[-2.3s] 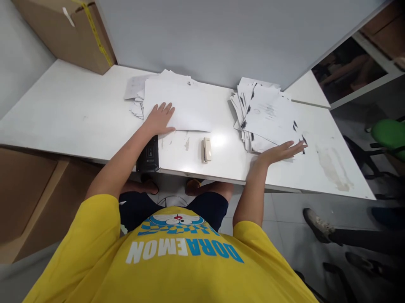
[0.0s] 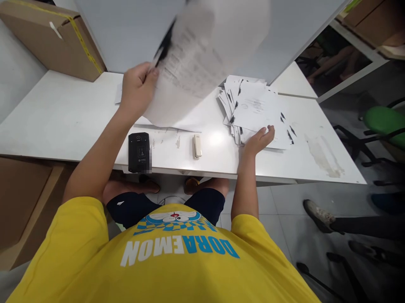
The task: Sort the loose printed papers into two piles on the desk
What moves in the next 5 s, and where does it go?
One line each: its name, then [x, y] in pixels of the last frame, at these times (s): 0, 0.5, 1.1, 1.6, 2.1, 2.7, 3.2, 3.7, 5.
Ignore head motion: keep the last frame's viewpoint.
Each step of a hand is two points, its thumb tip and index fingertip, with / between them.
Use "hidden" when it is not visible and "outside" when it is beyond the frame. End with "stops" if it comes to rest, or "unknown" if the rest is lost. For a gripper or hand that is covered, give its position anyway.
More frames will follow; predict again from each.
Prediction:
large printed paper set with black edge marks: [206, 55] [243, 114] [222, 179] [223, 181] [224, 180] [227, 179] [228, 183] [234, 184] [236, 181]
left hand: [162, 68]/[156, 88] [188, 138]/[195, 142] [205, 165]/[203, 172] [205, 165]/[206, 168] [204, 172]/[205, 175] [187, 172]/[189, 168] [192, 162]/[195, 155] [196, 160]/[196, 151] [195, 161]/[204, 149]

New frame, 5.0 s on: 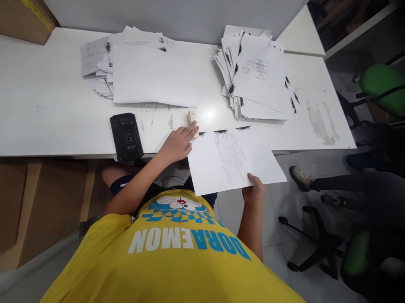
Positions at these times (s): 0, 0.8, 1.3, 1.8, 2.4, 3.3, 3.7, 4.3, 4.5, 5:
large printed paper set with black edge marks: [234, 160] [247, 156] [249, 155] [305, 154] [360, 125] [275, 106] stops
large white paper set with faint printed table: [154, 77] [154, 77] [154, 77] [154, 77] [154, 77] [154, 77] [150, 80] [182, 62] [234, 47] [208, 147]
left hand: [190, 144]/[199, 129] [192, 144]/[198, 130] [194, 144]/[197, 128] [193, 143]/[197, 128] [193, 145]/[197, 129] [193, 148]/[199, 131] [193, 147]/[197, 131] [191, 146]/[194, 128] [192, 143]/[189, 121] [177, 151]/[173, 145]
right hand: [248, 174]/[255, 166] [261, 170]/[270, 164] [261, 172]/[268, 168] [305, 181]/[315, 171] [324, 160]/[320, 153] [210, 106]/[211, 102] [168, 109]/[165, 87] [226, 53]/[215, 63] [248, 79]/[238, 87] [252, 160]/[237, 151]

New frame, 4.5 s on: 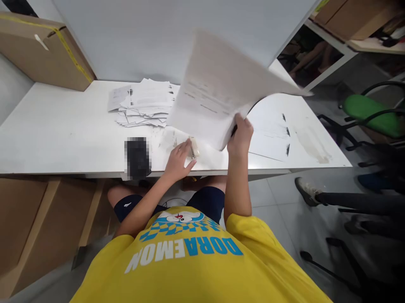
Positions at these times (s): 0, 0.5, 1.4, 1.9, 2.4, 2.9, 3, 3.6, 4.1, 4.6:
large white paper set with faint printed table: [225, 91] [211, 165] [232, 184] [234, 183] [236, 179] [233, 178] [233, 177] [254, 173] [272, 140] [263, 136]
left hand: [196, 161]/[193, 143] [183, 168]/[180, 164] [199, 183]/[196, 176] [196, 178]/[188, 172] [194, 180]/[190, 170] [190, 163]/[197, 151] [187, 163]/[196, 151] stops
right hand: [237, 112]/[231, 117] [251, 177]/[237, 169] [262, 177]/[262, 171] [261, 173]/[262, 167] [260, 170]/[260, 164] [259, 168]/[258, 162] [259, 169]/[258, 163] [289, 167]/[291, 160] [278, 160]/[293, 161] [277, 142]/[289, 143]

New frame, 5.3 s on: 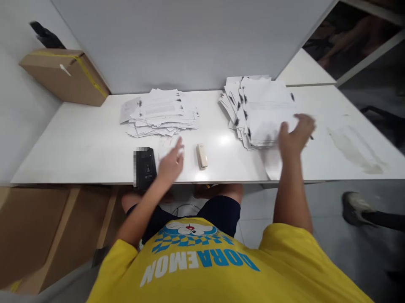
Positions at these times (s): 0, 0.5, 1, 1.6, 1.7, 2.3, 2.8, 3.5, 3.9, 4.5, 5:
small paper set with printed paragraph: [161, 105] [161, 101] [161, 101] [165, 113] [164, 112] [152, 101] [173, 172] [187, 181] [193, 187] [213, 157] [213, 163]
left hand: [181, 151]/[182, 134] [159, 113]/[155, 114] [155, 114]/[151, 107] [150, 125]/[156, 114] [148, 125]/[156, 114] [145, 111]/[148, 96] [182, 202]/[186, 191] [176, 197]/[178, 191] [189, 205]/[188, 206] [183, 170]/[178, 166] [188, 167]/[182, 162]
right hand: [282, 127]/[293, 116] [260, 165]/[264, 156] [259, 166]/[263, 157] [257, 166]/[260, 158] [257, 166]/[259, 157] [245, 171]/[242, 164] [190, 184]/[183, 180] [212, 190]/[204, 185] [209, 198]/[205, 192] [238, 166]/[237, 163] [232, 167]/[232, 163]

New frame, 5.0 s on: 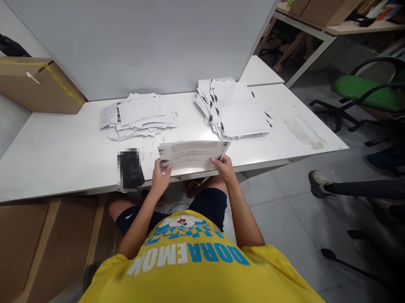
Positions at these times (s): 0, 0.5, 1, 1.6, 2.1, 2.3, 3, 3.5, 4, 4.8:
small paper set with printed paragraph: [193, 157] [196, 167] [205, 171] [207, 171] [210, 172] [210, 170] [241, 121] [229, 106] stops
small paper set with faint markings: [142, 110] [142, 110] [142, 110] [142, 110] [142, 110] [142, 110] [142, 110] [142, 110] [140, 113] [154, 126]
left hand: [171, 164]/[166, 161] [169, 173]/[164, 162] [180, 180]/[176, 169] [182, 181]/[179, 170] [182, 168]/[190, 155] [184, 169]/[189, 157] [188, 171]/[190, 156] [179, 149]/[177, 131] [138, 126]/[128, 117] [138, 129]/[134, 118]
right hand: [210, 158]/[210, 155] [214, 168]/[215, 166] [224, 171]/[221, 163] [225, 170]/[222, 164] [227, 171]/[224, 164] [227, 169]/[224, 164] [250, 138]/[254, 133] [250, 135]/[258, 131] [265, 187]/[269, 185] [233, 176]/[234, 172]

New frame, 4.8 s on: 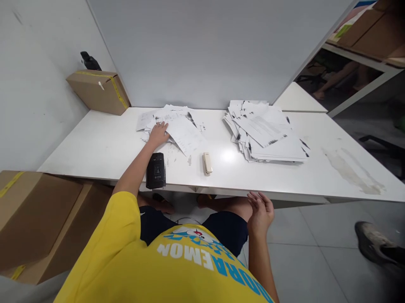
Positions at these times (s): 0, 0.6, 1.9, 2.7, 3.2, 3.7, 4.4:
small paper set with faint markings: [184, 133] [169, 135] [195, 188] [185, 178] [192, 167] [201, 188] [236, 190]
left hand: [169, 133]/[167, 124] [151, 134]/[153, 137] [181, 187]/[183, 185] [180, 167]/[176, 171] [169, 164]/[161, 150] [173, 181]/[172, 179] [204, 187]/[205, 175]
right hand: [258, 198]/[259, 194] [248, 196]/[247, 192] [208, 182]/[205, 180] [199, 177]/[196, 174] [215, 172]/[217, 169] [220, 190]/[220, 187] [254, 187]/[254, 178]

